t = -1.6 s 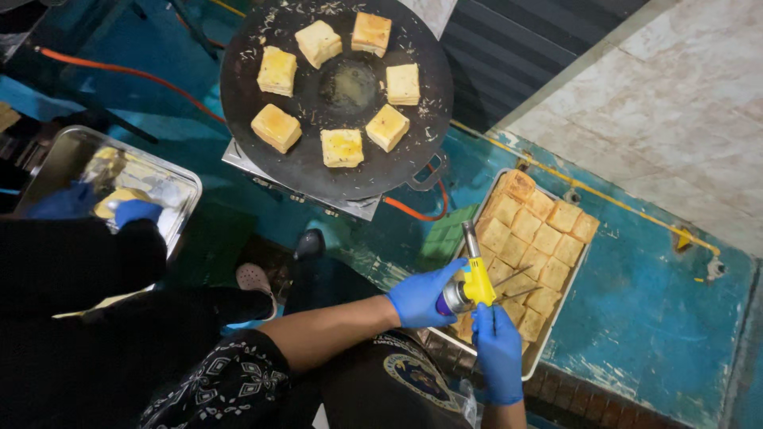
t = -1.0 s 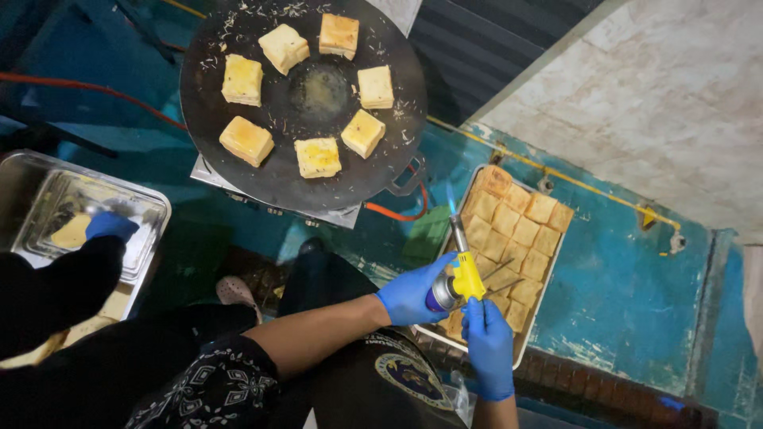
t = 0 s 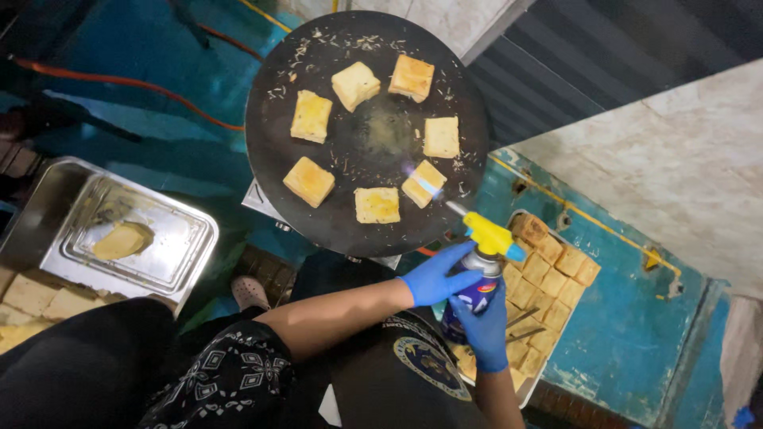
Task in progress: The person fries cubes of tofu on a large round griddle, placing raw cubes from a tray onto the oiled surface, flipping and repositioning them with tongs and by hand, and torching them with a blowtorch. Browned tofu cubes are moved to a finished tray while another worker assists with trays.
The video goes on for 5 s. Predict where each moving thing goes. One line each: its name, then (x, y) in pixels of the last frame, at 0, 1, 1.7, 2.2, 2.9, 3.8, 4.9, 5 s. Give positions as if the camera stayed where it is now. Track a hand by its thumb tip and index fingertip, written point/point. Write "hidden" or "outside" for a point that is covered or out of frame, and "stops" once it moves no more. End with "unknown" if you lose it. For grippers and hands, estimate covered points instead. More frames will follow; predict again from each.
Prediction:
blowtorch with yellow head and blue gas can: (479, 276) (438, 274) (449, 270) (450, 282) (417, 303) (459, 267) (457, 251) (458, 251)
left hand: (478, 277)/(476, 239) (337, 279)/(333, 277) (317, 262)/(304, 261) (311, 261)/(298, 261) (302, 266)/(292, 268) (298, 259)/(291, 259) (306, 261)/(290, 261) (306, 260)/(292, 262)
right hand: (452, 299)/(484, 270) (424, 301)/(450, 252) (431, 291)/(460, 250) (433, 303)/(460, 265) (402, 324)/(436, 283) (438, 281)/(472, 258) (439, 273)/(473, 233) (441, 274)/(475, 233)

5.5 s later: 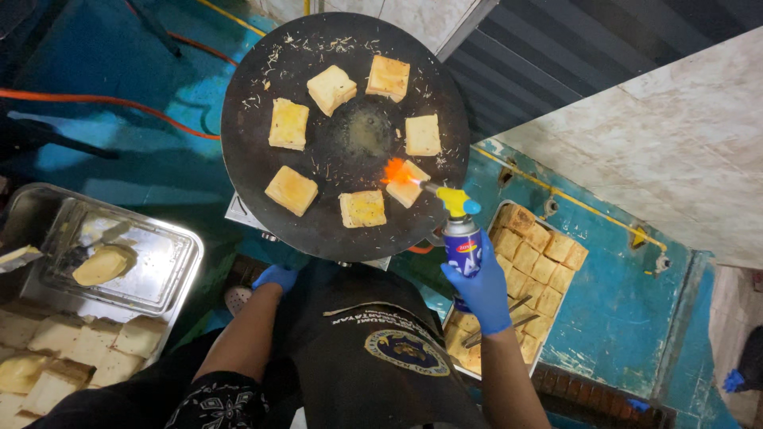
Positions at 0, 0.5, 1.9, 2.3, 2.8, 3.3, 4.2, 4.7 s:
blowtorch with yellow head and blue gas can: (463, 247) (468, 252) (445, 275) (421, 265) (466, 252) (463, 162) (483, 179) (483, 173)
left hand: (299, 264)/(287, 267) (302, 262)/(289, 259) (299, 264)/(287, 264) (296, 263)/(283, 263) (296, 262)/(288, 263) (296, 278)/(285, 284) (289, 280)/(281, 282) (291, 273)/(284, 275)
right hand: (445, 268)/(478, 229) (452, 274)/(486, 234) (429, 293)/(464, 254) (411, 283)/(437, 243) (448, 268)/(482, 240) (450, 187)/(476, 146) (470, 205)/(498, 163) (469, 198)/(498, 159)

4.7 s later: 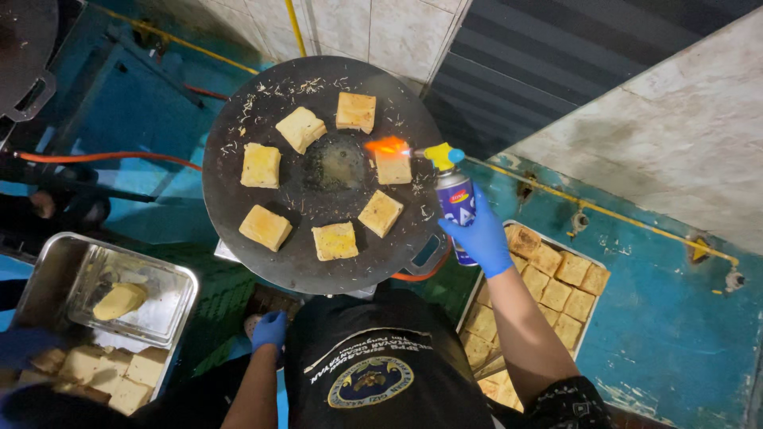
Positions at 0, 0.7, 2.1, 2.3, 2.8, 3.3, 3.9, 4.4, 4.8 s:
blowtorch with yellow head and blue gas can: (455, 198) (462, 201) (409, 118) (403, 116) (427, 130) (412, 139) (393, 153) (413, 168) (369, 170)
left hand: (287, 305)/(283, 306) (284, 305)/(288, 313) (272, 336)/(273, 339) (272, 338)/(270, 341) (275, 319)/(273, 322) (272, 325)/(270, 328) (275, 322)/(273, 323) (276, 328)/(274, 330) (272, 328)/(270, 328)
right hand: (441, 225)/(472, 182) (449, 224)/(471, 191) (399, 141)/(420, 104) (392, 140)/(410, 104) (414, 154)/(438, 116) (400, 164)/(425, 122) (384, 178)/(405, 129) (407, 196)/(428, 145) (381, 193)/(378, 149)

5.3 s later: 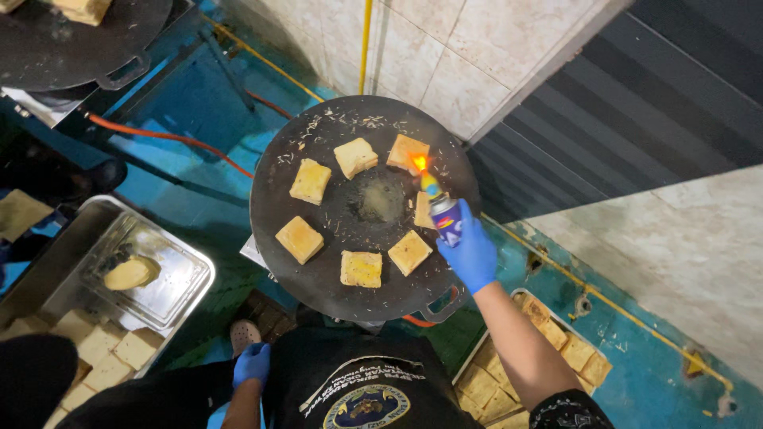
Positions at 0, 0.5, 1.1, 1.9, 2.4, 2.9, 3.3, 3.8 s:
blowtorch with yellow head and blue gas can: (445, 218) (436, 196) (395, 188) (399, 208) (415, 209) (411, 214) (402, 223) (397, 216)
left hand: (270, 338)/(264, 339) (261, 351)/(257, 354) (258, 352)/(255, 355) (253, 348)/(250, 349) (251, 345)/(246, 347) (248, 342)/(245, 345) (250, 338)/(245, 339) (279, 291)/(291, 274)
right hand: (439, 242)/(463, 202) (424, 216)/(448, 178) (385, 211)/(404, 173) (386, 231)/(410, 193) (398, 226)/(425, 197) (394, 230)/(421, 205) (386, 238)/(410, 214) (383, 234)/(403, 204)

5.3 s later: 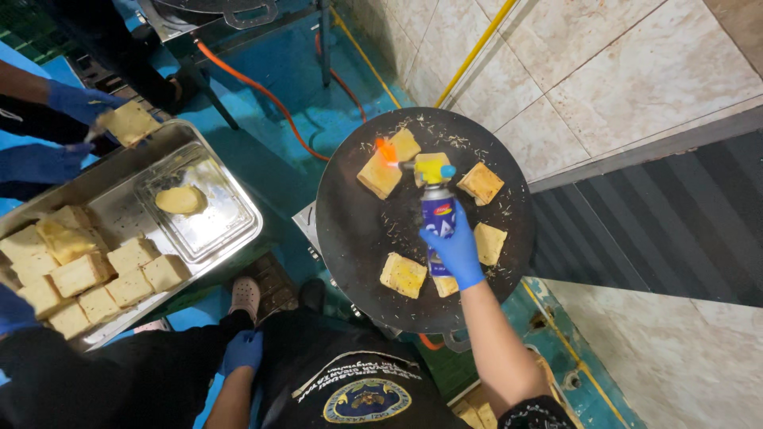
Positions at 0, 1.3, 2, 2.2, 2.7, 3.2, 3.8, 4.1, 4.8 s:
blowtorch with yellow head and blue gas can: (438, 212) (454, 202) (425, 218) (431, 224) (436, 221) (450, 227) (438, 246) (405, 253) (397, 246)
left hand: (261, 328)/(254, 328) (259, 334)/(252, 332) (270, 325)/(264, 324) (273, 324)/(265, 322) (272, 320)/(268, 317) (262, 320)/(264, 320) (266, 319)/(263, 315) (281, 306)/(283, 308) (385, 287)/(385, 269)
right hand: (423, 232)/(448, 198) (437, 220)/(466, 190) (410, 241)/(435, 205) (415, 247)/(440, 210) (420, 244)/(446, 205) (436, 249)/(461, 213) (423, 265)/(451, 231) (400, 277)/(423, 233) (402, 274)/(420, 233)

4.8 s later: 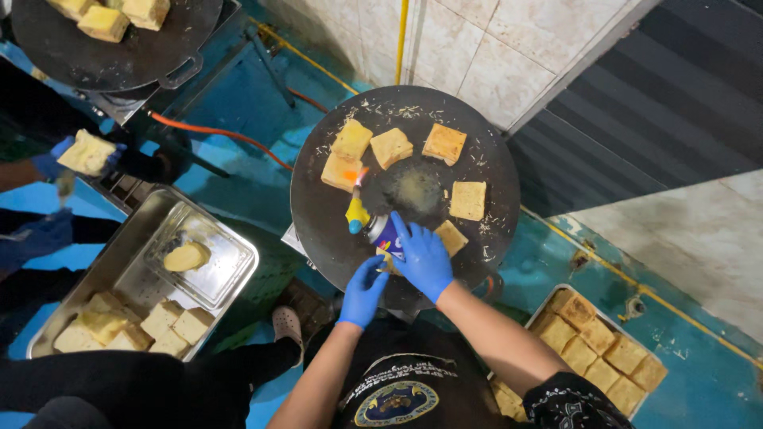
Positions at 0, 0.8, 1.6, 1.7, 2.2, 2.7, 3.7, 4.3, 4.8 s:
blowtorch with yellow head and blue gas can: (384, 232) (462, 336) outside outside outside outside hidden hidden hidden
metal tongs: hidden (523, 425) (523, 425) (523, 425) (523, 425) (523, 425) (523, 425) (463, 357) (415, 305)
left hand: (387, 275)/(382, 257) (466, 369)/(472, 330) outside outside outside (396, 413)/(397, 388) (310, 333)/(306, 320) (380, 321)/(375, 317) (387, 251)/(386, 236)
right hand: (395, 257)/(395, 212) (483, 384)/(510, 360) outside outside outside outside (511, 406)/(527, 426) (455, 386)/(447, 396) (422, 333)/(418, 338)

